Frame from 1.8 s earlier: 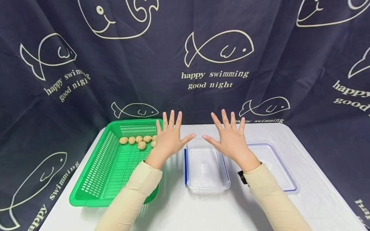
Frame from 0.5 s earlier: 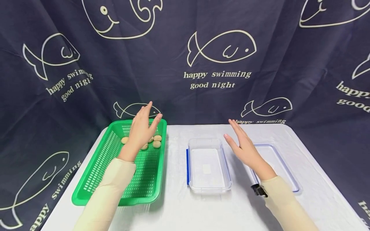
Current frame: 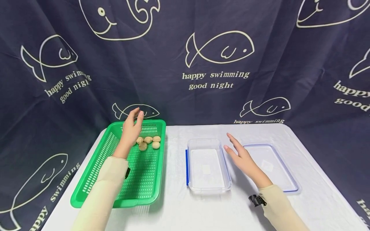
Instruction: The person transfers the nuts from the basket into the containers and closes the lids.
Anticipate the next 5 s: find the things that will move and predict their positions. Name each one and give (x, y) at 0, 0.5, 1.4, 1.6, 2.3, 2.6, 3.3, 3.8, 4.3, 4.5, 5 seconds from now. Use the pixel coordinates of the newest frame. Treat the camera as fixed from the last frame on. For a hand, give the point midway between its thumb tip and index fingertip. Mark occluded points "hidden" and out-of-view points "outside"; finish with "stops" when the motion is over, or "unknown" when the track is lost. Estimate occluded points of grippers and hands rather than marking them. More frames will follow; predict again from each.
tan walnut: (124, 141) (124, 141) (124, 141) (124, 141) (125, 141) (125, 141) (124, 139) (125, 132) (133, 123) (139, 120) (155, 110)
left hand: (144, 109) (130, 115) (124, 135) (125, 136) (126, 140) (127, 140) (126, 138) (127, 132) (136, 123) (142, 119) (159, 110)
right hand: (231, 140) (229, 148) (227, 155) stops

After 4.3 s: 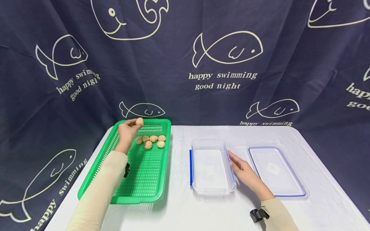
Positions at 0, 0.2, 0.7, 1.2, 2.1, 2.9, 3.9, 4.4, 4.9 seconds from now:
tan walnut: (139, 122) (145, 119) (162, 109) (185, 105) (212, 121) (216, 138) (216, 149) (217, 155) (217, 155)
left hand: (142, 122) (148, 118) (165, 110) (189, 106) (216, 122) (220, 139) (220, 150) (219, 141) (214, 125)

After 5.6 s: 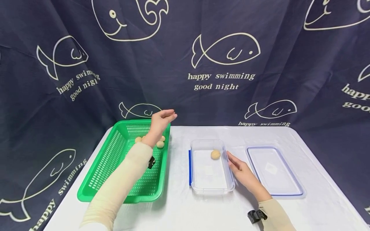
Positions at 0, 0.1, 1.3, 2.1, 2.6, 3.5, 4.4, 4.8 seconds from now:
tan walnut: (138, 140) (138, 140) (138, 140) (138, 140) (138, 139) (140, 131) (162, 120) (176, 119)
left hand: (179, 113) (173, 113) (138, 133) (140, 140) (140, 138) (142, 128) (164, 118) (178, 117)

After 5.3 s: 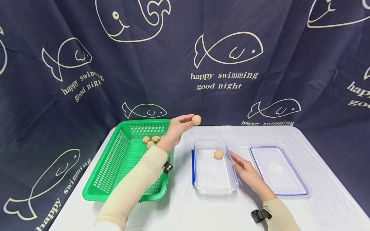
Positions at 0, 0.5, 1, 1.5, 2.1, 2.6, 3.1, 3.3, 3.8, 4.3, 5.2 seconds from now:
tan walnut: (197, 120) (209, 129) (221, 142) (223, 154) (221, 165) stops
left hand: (198, 118) (212, 127) (225, 141) (227, 153) (224, 155) (220, 138) (207, 124) (200, 120) (178, 116) (156, 121) (146, 135)

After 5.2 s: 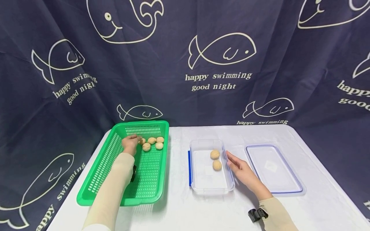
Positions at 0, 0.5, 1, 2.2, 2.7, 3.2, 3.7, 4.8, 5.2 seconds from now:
tan walnut: (142, 141) (144, 141) (144, 141) (158, 124) (175, 118) (196, 120) (213, 133) (220, 162) (220, 165)
left hand: (141, 137) (145, 140) (145, 140) (159, 122) (177, 117) (199, 118) (216, 131) (224, 160) (223, 164)

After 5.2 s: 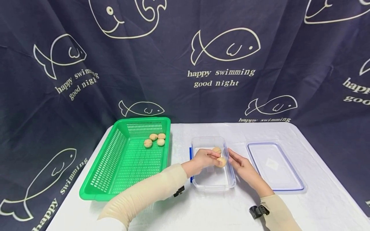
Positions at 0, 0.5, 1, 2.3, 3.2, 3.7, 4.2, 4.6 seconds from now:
tan walnut: (221, 162) (223, 181) stops
left hand: (225, 162) (222, 152) (206, 128) (148, 126) (151, 142) (153, 143) (154, 141) (153, 137)

